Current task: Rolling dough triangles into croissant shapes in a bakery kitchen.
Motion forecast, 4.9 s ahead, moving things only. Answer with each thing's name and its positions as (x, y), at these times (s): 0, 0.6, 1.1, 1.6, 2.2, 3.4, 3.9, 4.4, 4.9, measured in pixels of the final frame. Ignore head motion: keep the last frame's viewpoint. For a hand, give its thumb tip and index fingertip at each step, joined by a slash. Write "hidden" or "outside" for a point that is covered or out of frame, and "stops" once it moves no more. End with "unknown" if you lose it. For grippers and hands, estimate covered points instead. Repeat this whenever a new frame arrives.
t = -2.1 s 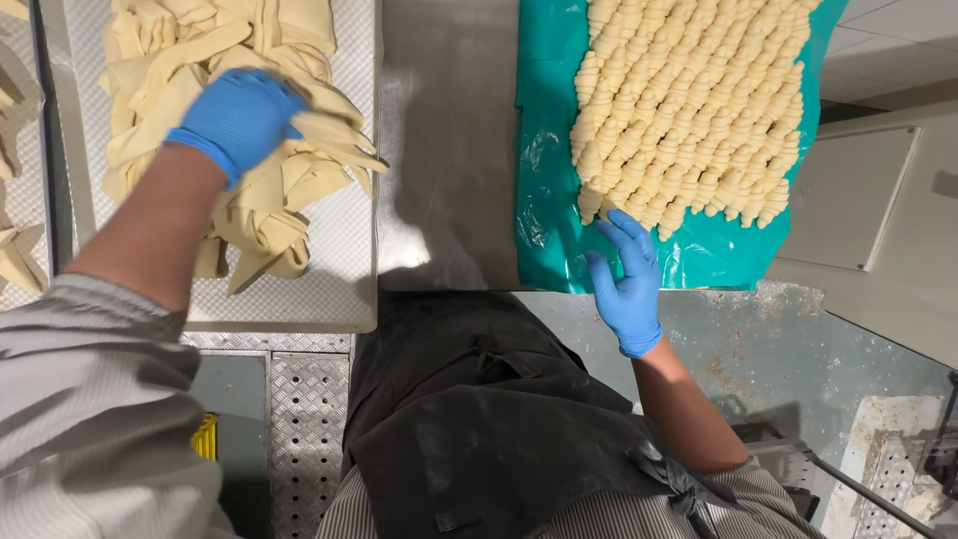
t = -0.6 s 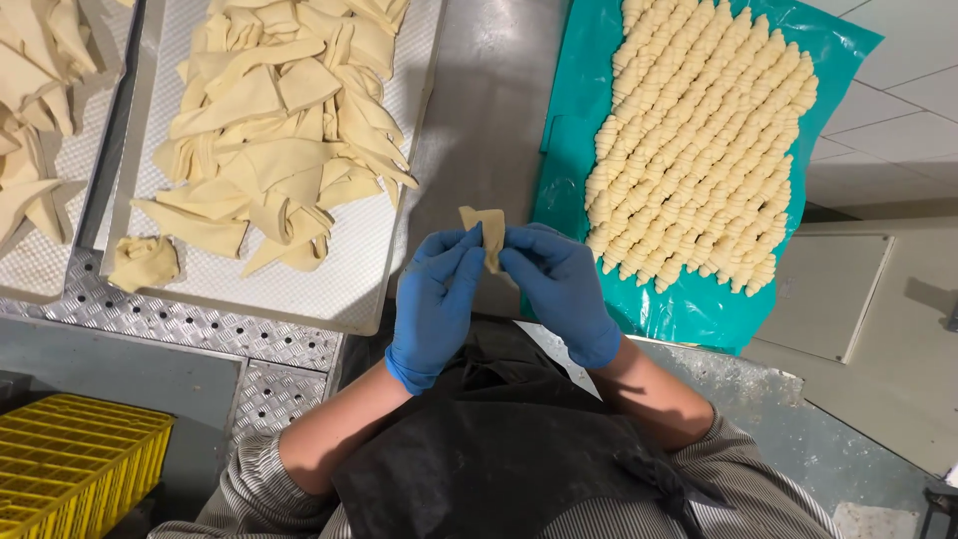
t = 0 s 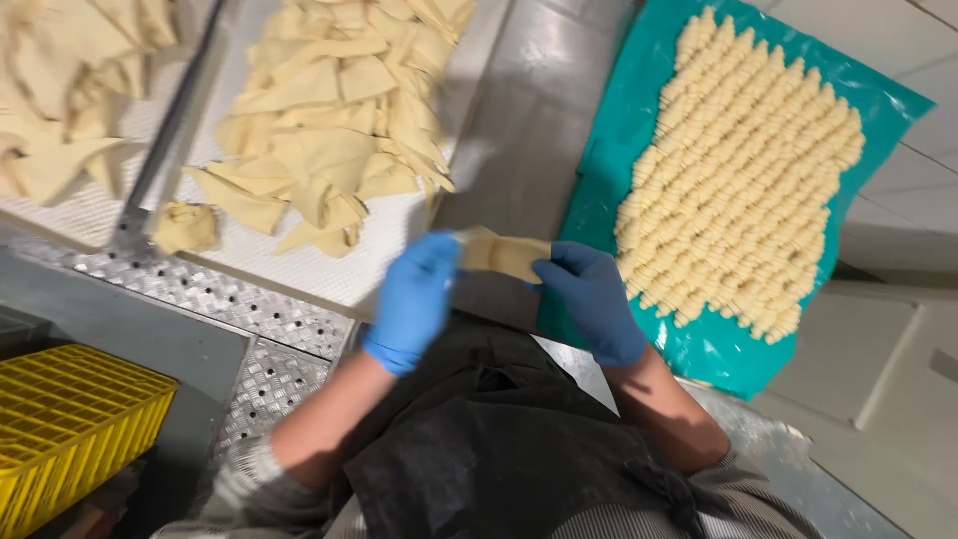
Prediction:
pale dough triangle for a croissant: (501, 255) (520, 223) (498, 255) (500, 238) (506, 259) (512, 248) (517, 240) (518, 236) (497, 271)
left hand: (456, 250)/(464, 244) (468, 240)/(460, 198) (480, 295)/(496, 276) (492, 248)/(491, 249) (479, 295)/(486, 288) (486, 297)/(499, 265) (488, 288)/(504, 256) (463, 283)/(466, 249) (479, 276)/(466, 244)
right hand: (539, 267)/(528, 254) (529, 235)/(524, 220) (525, 306)/(512, 283) (528, 260)/(520, 247) (517, 305)/(505, 291) (497, 306)/(507, 267) (503, 300)/(515, 263) (495, 293)/(503, 254) (512, 265)/(497, 247)

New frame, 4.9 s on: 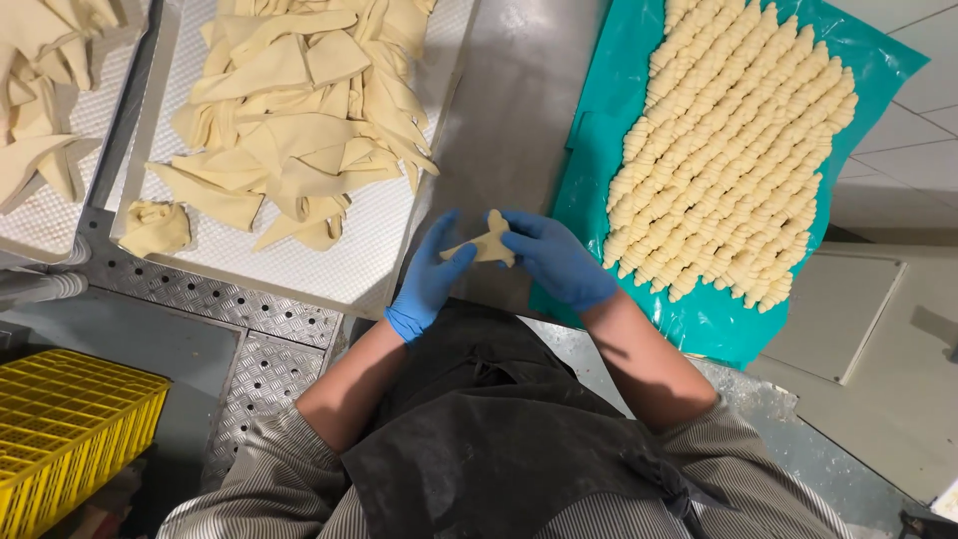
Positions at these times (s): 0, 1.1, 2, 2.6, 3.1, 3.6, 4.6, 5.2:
pale dough triangle for a croissant: (489, 244) (636, 301) (661, 316) (669, 320) (657, 321) (702, 289) hidden hidden
left hand: (471, 250)/(456, 217) (578, 286)/(591, 268) (607, 299)/(615, 287) (617, 304)/(623, 295) (623, 307)/(635, 299) (582, 284)/(588, 265) (356, 100)/(306, 34) (229, 79)/(218, 51)
right hand: (504, 238)/(488, 219) (654, 315)/(633, 272) (673, 332)/(650, 290) (683, 334)/(656, 289) (672, 329)/(650, 290) (703, 298)/(709, 287) (695, 299)/(716, 278) (654, 323)/(661, 296)

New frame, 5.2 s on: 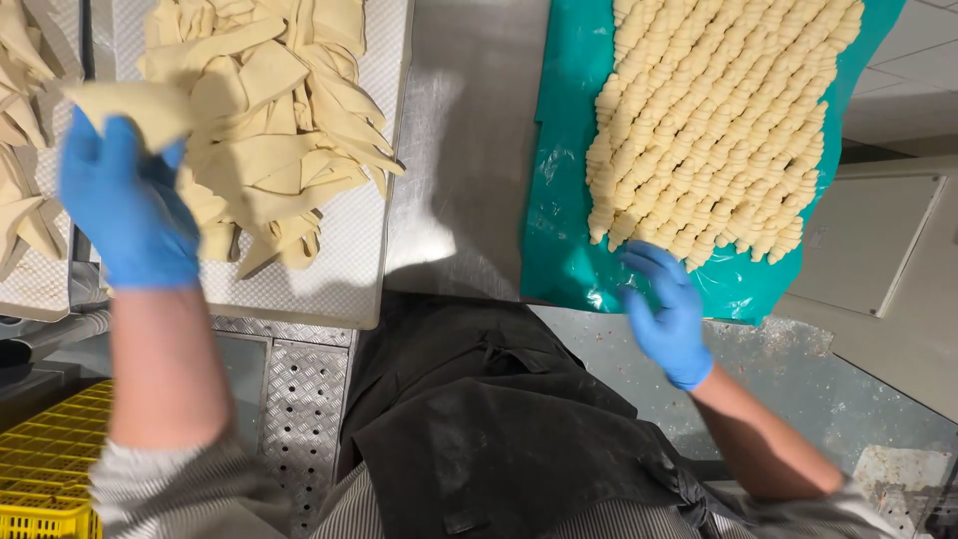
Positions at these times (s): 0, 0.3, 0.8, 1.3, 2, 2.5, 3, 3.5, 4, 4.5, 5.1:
pale dough triangle for a croissant: (138, 109) (442, 202) (482, 232) (540, 195) (495, 255) (493, 192) (492, 192) (489, 213) (486, 211) (490, 206) (492, 193)
left hand: (128, 123)/(114, 95) (418, 240)/(403, 199) (453, 245)/(460, 225) (400, 208)/(431, 215) (441, 245)/(439, 224) (504, 308)/(504, 254) (506, 311)/(504, 257) (461, 266)/(471, 255) (458, 288)/(477, 261) (467, 281)/(479, 249) (478, 240)/(477, 196)
right hand: (621, 290)/(624, 261) (468, 276)/(462, 231) (517, 240)/(511, 216) (547, 229)/(543, 204) (499, 233)/(489, 225) (490, 166)/(486, 163) (509, 98)/(512, 106) (488, 276)/(490, 256) (497, 290)/(491, 260) (484, 292)/(489, 253) (485, 255)/(497, 215)

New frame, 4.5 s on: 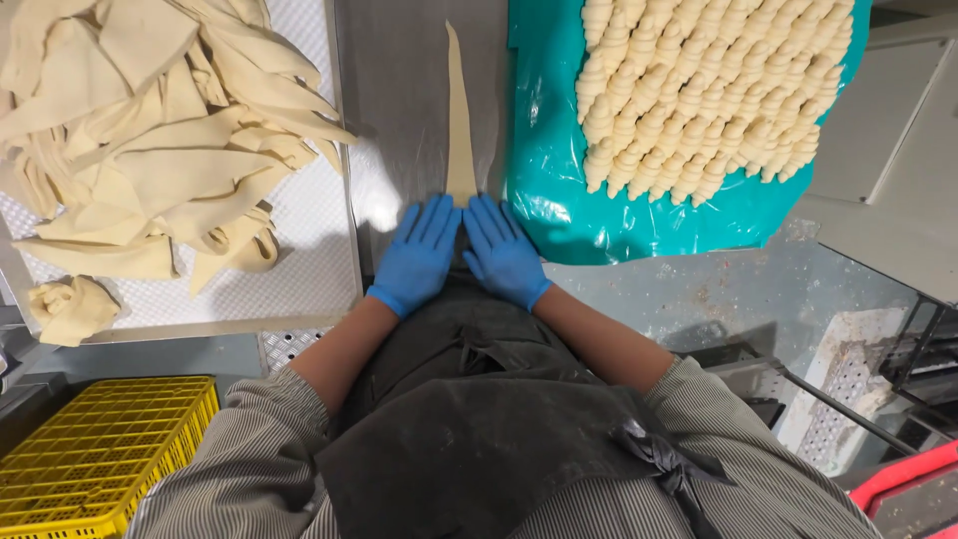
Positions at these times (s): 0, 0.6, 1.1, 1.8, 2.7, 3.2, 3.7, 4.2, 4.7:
pale dough triangle for a croissant: (460, 157) (460, 144) (450, 115) (388, 306) (473, 346) (401, 346) (454, 346) (593, 303) (649, 274)
left hand: (446, 246)/(454, 209) (452, 201)/(443, 150) (400, 243)/(371, 195) (348, 343)/(352, 304) (377, 382)/(383, 348) (352, 381)/(359, 347) (361, 374)/(374, 346) (506, 312)/(515, 282) (565, 278)/(581, 256)
right hand: (466, 254)/(467, 212) (462, 216)/(470, 169) (447, 160)/(442, 128) (402, 304)/(367, 265) (495, 355)/(448, 291) (423, 348)/(376, 310) (473, 359)/(426, 297) (613, 328)/(573, 267) (686, 291)/(647, 223)

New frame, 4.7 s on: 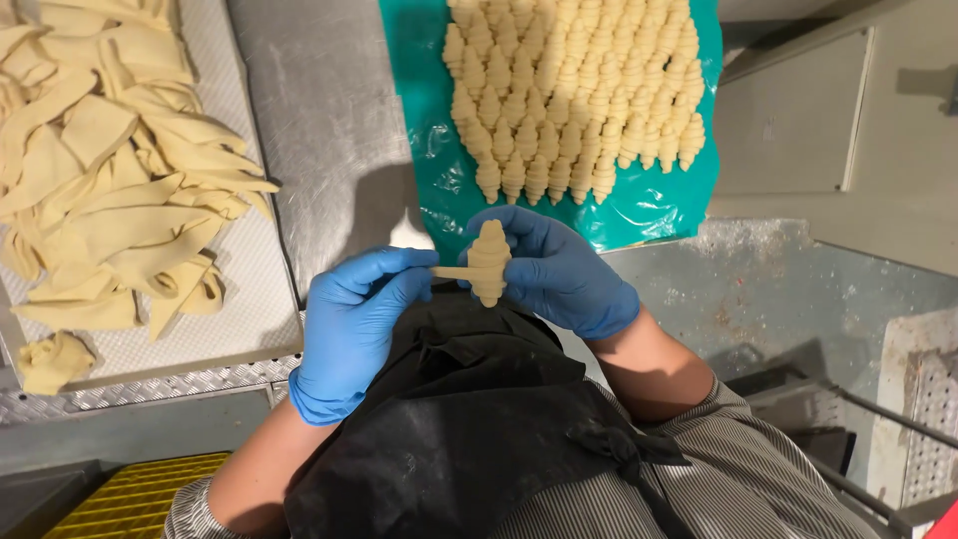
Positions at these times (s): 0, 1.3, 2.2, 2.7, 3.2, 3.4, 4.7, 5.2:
pale dough triangle for a croissant: (488, 264) (606, 177) hidden hidden hidden hidden hidden hidden
pale dough triangle for a croissant: hidden hidden hidden (248, 252) (405, 231) (392, 219) (386, 199) (391, 211)
left hand: (421, 278)/(431, 258) (489, 241)/(482, 190) (150, 238)/(88, 230) (267, 252)/(264, 235) (380, 271)/(378, 249) (376, 271)/(362, 241) (429, 306)/(427, 253) (380, 268)/(385, 259)
right hand: (509, 270)/(480, 224) (598, 182)/(614, 162) (434, 172)/(427, 153) (419, 265)/(416, 246) (398, 209)/(391, 196) (388, 230)/(387, 227) (366, 129)/(367, 131) (409, 258)/(400, 243)

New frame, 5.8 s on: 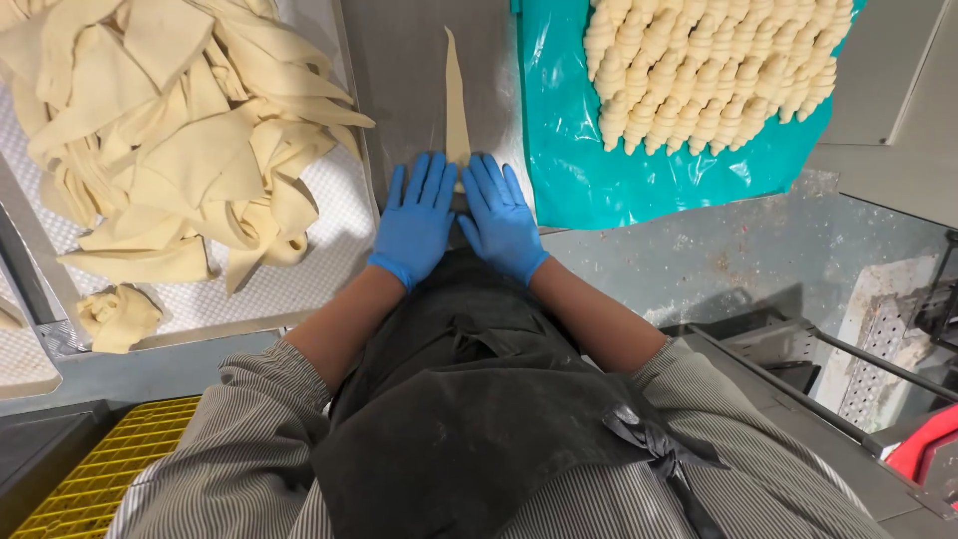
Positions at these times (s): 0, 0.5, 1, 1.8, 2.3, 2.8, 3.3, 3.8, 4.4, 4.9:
pale dough triangle for a croissant: (457, 132) (455, 134) (464, 174) (652, 252) (734, 256) (750, 251) (740, 237) (747, 149) hidden hidden
left hand: (452, 215)/(450, 165) (439, 208)/(428, 160) (446, 218)/(410, 166) (588, 260)/(599, 238) (666, 246)/(673, 224) (720, 254)/(726, 238) (706, 238)/(715, 226) (622, 217)/(619, 195) (360, 132)/(324, 100) (249, 62)/(160, 22)
right hand: (462, 219)/(467, 169) (459, 221)/(453, 174) (474, 189)/(465, 156) (674, 273)/(651, 218) (756, 271)/(718, 221) (772, 263)/(739, 221) (755, 247)/(731, 208) (747, 165)/(756, 136) (715, 151)/(762, 113) (690, 192)/(713, 164)

